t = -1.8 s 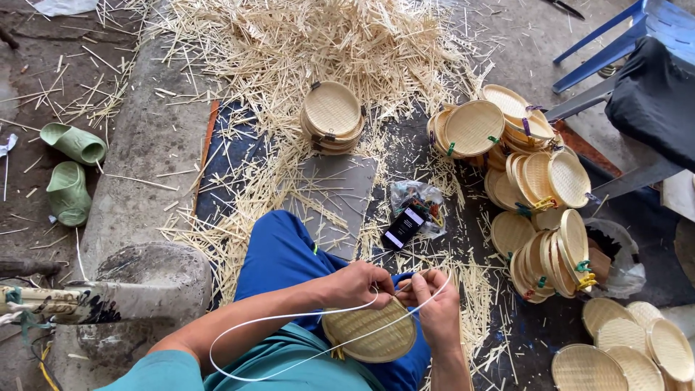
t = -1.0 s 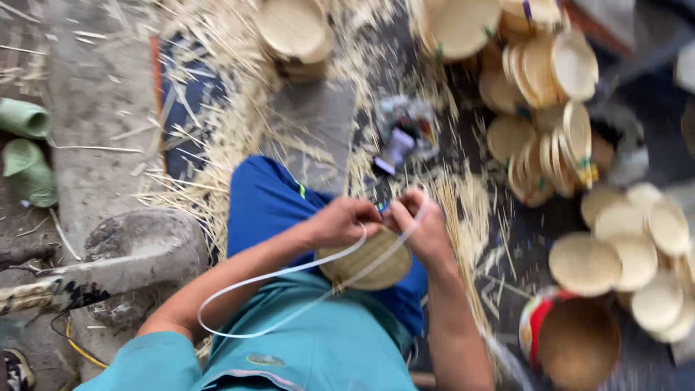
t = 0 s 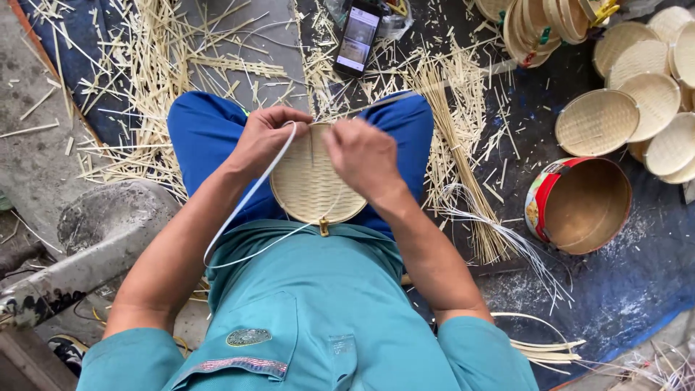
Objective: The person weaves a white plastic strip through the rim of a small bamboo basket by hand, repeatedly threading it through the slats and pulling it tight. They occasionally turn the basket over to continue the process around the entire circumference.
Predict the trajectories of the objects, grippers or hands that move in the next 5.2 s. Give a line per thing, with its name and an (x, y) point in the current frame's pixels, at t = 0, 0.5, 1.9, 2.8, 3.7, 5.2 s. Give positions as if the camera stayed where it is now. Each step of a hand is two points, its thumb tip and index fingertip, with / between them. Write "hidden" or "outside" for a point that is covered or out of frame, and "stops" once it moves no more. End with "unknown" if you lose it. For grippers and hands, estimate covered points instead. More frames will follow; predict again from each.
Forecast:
small round bamboo basket with a yellow clip: (318, 175) (311, 175) (270, 148) (325, 191) (302, 187) (309, 195)
long white plastic strip: (207, 262) (217, 266) (466, 179) (397, 202) (353, 158) (348, 264)
left hand: (305, 128)/(310, 121) (299, 131)/(304, 124) (234, 101)/(236, 92) (332, 170)/(340, 152) (296, 148)/(303, 139) (318, 171)/(317, 151)
right hand: (327, 128)/(336, 131) (339, 150)/(339, 147) (680, 288)/(654, 253) (368, 129)/(370, 128) (295, 180)/(304, 177) (367, 121)/(363, 111)

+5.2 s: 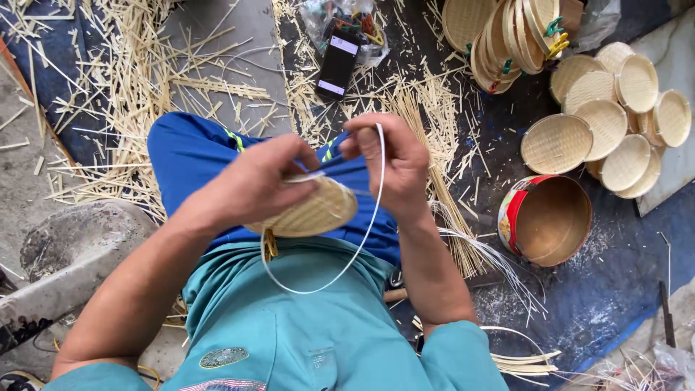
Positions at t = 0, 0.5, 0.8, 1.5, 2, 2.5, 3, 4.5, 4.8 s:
small round bamboo basket with a yellow clip: (304, 205) (307, 209) (290, 196) (284, 200) (290, 198) (292, 200) (296, 199) (298, 197) (299, 193)
long white plastic strip: (345, 272) (294, 235) (289, 192) (282, 190) (298, 167) (309, 172) (311, 183) stops
left hand: (314, 182)/(312, 163) (323, 189)/(336, 156) (292, 153)/(293, 148) (293, 154)/(292, 150) (297, 156)/(296, 153) (299, 158)/(296, 153) (288, 162)/(301, 149) (284, 162)/(295, 150) (287, 160)/(302, 144)
right hand: (365, 134)/(360, 124) (370, 164)/(364, 152) (350, 168)/(359, 161) (303, 177)/(307, 171) (329, 158)/(319, 149) (311, 159)/(311, 154) (314, 151)/(318, 150) (303, 141)/(308, 138) (306, 122)/(312, 122)

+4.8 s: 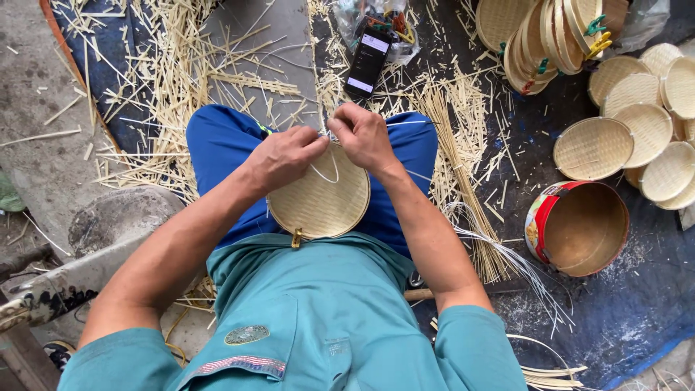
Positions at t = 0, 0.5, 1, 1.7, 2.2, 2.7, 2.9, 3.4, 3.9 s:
small round bamboo basket with a yellow clip: (318, 190) (315, 198) (322, 199) (327, 211) (325, 217) (329, 218) (334, 216) (328, 188) (328, 188)
long white plastic strip: (332, 178) (333, 167) (317, 183) (337, 193) (369, 185) (390, 236) (414, 74) (451, 126) (496, 217)
left hand: (310, 158)/(325, 143) (317, 153)/(326, 138) (319, 160)/(329, 145) (339, 166)/(335, 157) (345, 171)/(338, 160) (343, 194)/(333, 170) (330, 190)/(303, 167) (344, 219)/(343, 204) (319, 203)/(319, 191)
right hand: (331, 122)/(336, 122) (336, 177)/(329, 161) (321, 196)/(309, 202) (347, 175)/(346, 156) (345, 169)/(347, 159) (348, 175)/(351, 181) (362, 183)/(363, 189) (360, 215)/(360, 207) (650, 251)/(663, 245)

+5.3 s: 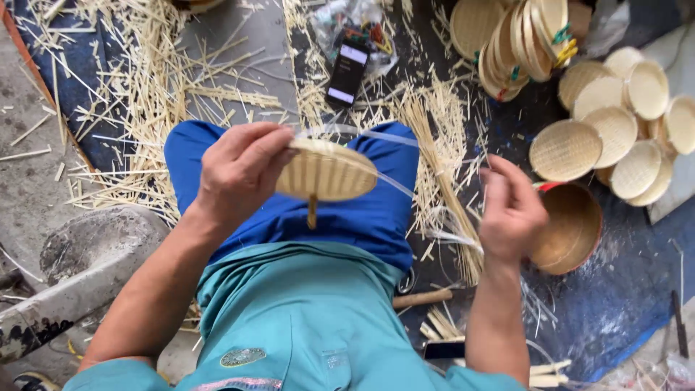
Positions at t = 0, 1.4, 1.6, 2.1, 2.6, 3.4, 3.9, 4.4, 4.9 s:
small round bamboo basket with a yellow clip: (320, 171) (328, 207) (329, 206) (326, 206) (330, 206) (330, 209) (328, 204) (332, 202) (326, 208)
long white plastic strip: (407, 163) (329, 151) (327, 148) (324, 149) (328, 147) (322, 149) (302, 130) (300, 134) (311, 137)
left hand: (293, 150)/(291, 136) (315, 161)/(319, 162) (319, 163)/(320, 154) (314, 172)/(311, 167) (309, 161)/(321, 158) (315, 167)/(324, 164) (309, 171)/(311, 167) (310, 176)/(314, 169) (313, 171)/(320, 166)
right hand: (500, 182)/(500, 165) (352, 168)/(355, 160) (346, 168)/(343, 155) (350, 169)/(343, 154) (356, 159)/(351, 146) (348, 160)/(353, 160) (333, 170)/(321, 171) (331, 169)/(321, 173) (336, 170)/(330, 168)

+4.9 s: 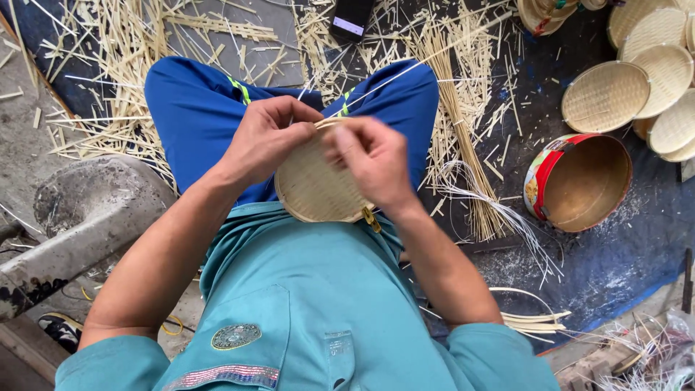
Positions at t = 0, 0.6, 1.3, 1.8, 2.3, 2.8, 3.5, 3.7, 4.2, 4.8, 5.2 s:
small round bamboo basket with a yellow clip: (327, 171) (340, 172) (337, 174) (335, 175) (332, 175) (330, 172) (322, 175) (325, 186) stops
long white plastic strip: (309, 85) (313, 78) (309, 80) (336, 111) (335, 106) (332, 96) (553, 62) (259, 314) (184, 338) (287, 286) (311, 243)
left hand: (312, 128)/(320, 121) (323, 124)/(332, 118) (325, 125)/(329, 121) (327, 122)/(331, 121) (326, 121)/(328, 120) (324, 120)/(332, 117) (316, 120)/(310, 108) (319, 136)/(320, 129) (329, 143)/(330, 140) stops
right hand: (339, 127)/(332, 125) (368, 123)/(368, 119) (355, 123)/(352, 121) (349, 118)/(352, 120) (347, 112)/(350, 112) (342, 99)/(331, 91) (677, 131)/(630, 149) (450, 367)/(437, 356) (404, 179)/(417, 181) (345, 80)/(346, 89) (355, 69)/(353, 80)

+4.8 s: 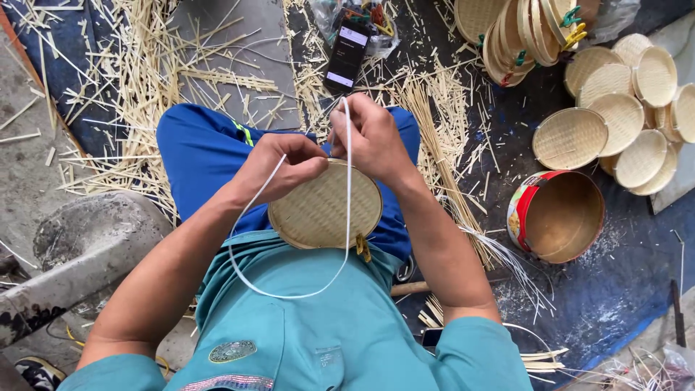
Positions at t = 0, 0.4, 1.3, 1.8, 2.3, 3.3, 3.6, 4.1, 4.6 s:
small round bamboo basket with a yellow clip: (325, 205) (327, 206) (330, 202) (322, 199) (313, 191) (316, 202) (319, 203) (318, 202) (292, 180)
long white plastic strip: (288, 296) (310, 257) (347, 238) (294, 209) (315, 195) (273, 220) (254, 219) (246, 218) (233, 197)
left hand: (322, 163)/(324, 163) (327, 163)/(328, 163) (326, 159)/(325, 158) (316, 158)/(316, 152) (297, 144)/(300, 137) (321, 175)/(324, 161) (324, 176)/(329, 158) (322, 177)/(326, 162) (281, 145)/(284, 136)
right hand: (337, 111)/(338, 119) (345, 103)/(344, 112) (328, 127)/(331, 135) (323, 172)/(331, 165) (349, 196)/(350, 192) (341, 139)/(341, 132) (342, 136)/(346, 135) (332, 147)/(335, 145) (323, 160)/(323, 151)

